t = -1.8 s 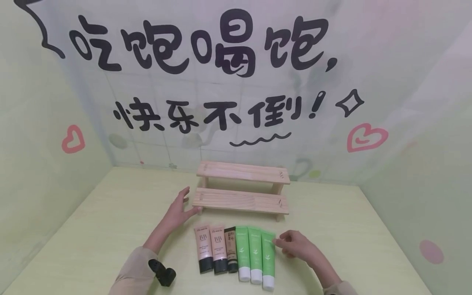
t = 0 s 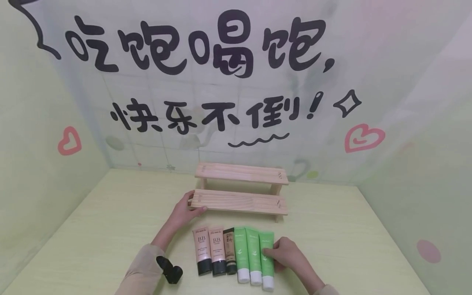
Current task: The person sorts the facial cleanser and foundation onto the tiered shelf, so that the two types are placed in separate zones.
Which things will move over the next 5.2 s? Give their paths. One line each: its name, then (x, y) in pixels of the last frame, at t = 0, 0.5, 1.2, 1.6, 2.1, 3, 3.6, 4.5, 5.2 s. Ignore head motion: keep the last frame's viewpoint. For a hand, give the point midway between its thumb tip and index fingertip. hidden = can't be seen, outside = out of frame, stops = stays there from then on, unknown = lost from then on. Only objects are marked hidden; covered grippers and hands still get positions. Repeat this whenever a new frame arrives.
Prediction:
green cleanser tube with white cap: (267, 261) (267, 260) (267, 260) (269, 261) (271, 259) (268, 252) (265, 245) (256, 237) (251, 232)
right hand: (269, 256) (268, 254) (269, 254) (270, 253) (272, 251) (268, 243) (263, 237) (254, 229) (249, 223)

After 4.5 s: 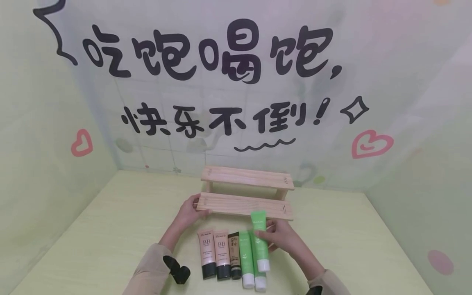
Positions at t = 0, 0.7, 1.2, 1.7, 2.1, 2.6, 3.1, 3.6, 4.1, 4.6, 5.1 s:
green cleanser tube with white cap: (261, 241) (256, 235) (250, 230) (247, 225) (242, 219) (236, 213) (232, 207) (229, 196) (227, 182) (226, 172) (227, 161)
right hand: (259, 233) (254, 227) (248, 222) (245, 217) (240, 211) (235, 205) (231, 197) (228, 188) (228, 174) (228, 164) (230, 155)

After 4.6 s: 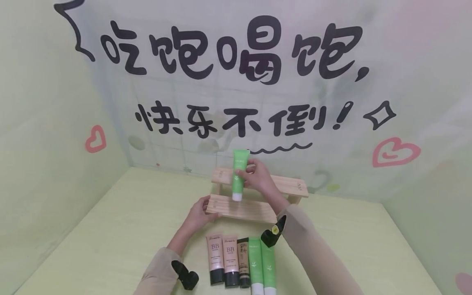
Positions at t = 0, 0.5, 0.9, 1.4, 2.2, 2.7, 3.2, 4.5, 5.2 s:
green cleanser tube with white cap: (239, 175) (240, 164) (240, 158) stops
right hand: (241, 167) (243, 157) (243, 151) (240, 153) (240, 155) (249, 162) (257, 178) (275, 251) (273, 262)

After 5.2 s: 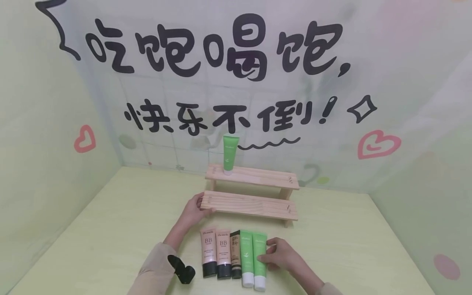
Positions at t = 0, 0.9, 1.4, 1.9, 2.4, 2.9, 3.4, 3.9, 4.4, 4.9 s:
green cleanser tube with white cap: (260, 261) (259, 261) (261, 262) (262, 260) (262, 258) (261, 249) (262, 235) (264, 217) (270, 189) (268, 175)
right hand: (265, 253) (262, 252) (265, 252) (264, 250) (265, 248) (263, 239) (263, 225) (267, 208) (275, 180) (273, 166)

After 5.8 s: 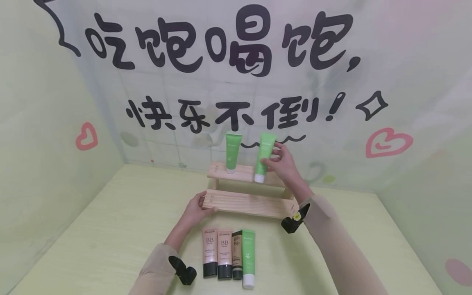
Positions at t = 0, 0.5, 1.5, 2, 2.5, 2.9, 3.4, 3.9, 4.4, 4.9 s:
right hand: (269, 152) (262, 155) (261, 157) (273, 160) (275, 176) (269, 199) (265, 227) (262, 245) (252, 252) (248, 253)

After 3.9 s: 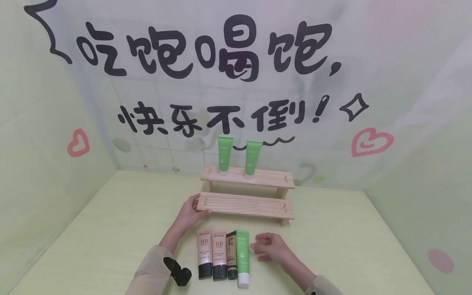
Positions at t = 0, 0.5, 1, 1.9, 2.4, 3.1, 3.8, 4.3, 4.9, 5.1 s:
green cleanser tube with white cap: (243, 259) (243, 259) (242, 259) (252, 258) (261, 249) (275, 221) (284, 195) (287, 175) (286, 162) (284, 161)
right hand: (255, 244) (246, 251) (242, 252) (253, 249) (263, 241) (277, 213) (289, 189) (293, 170) (290, 157) (289, 157)

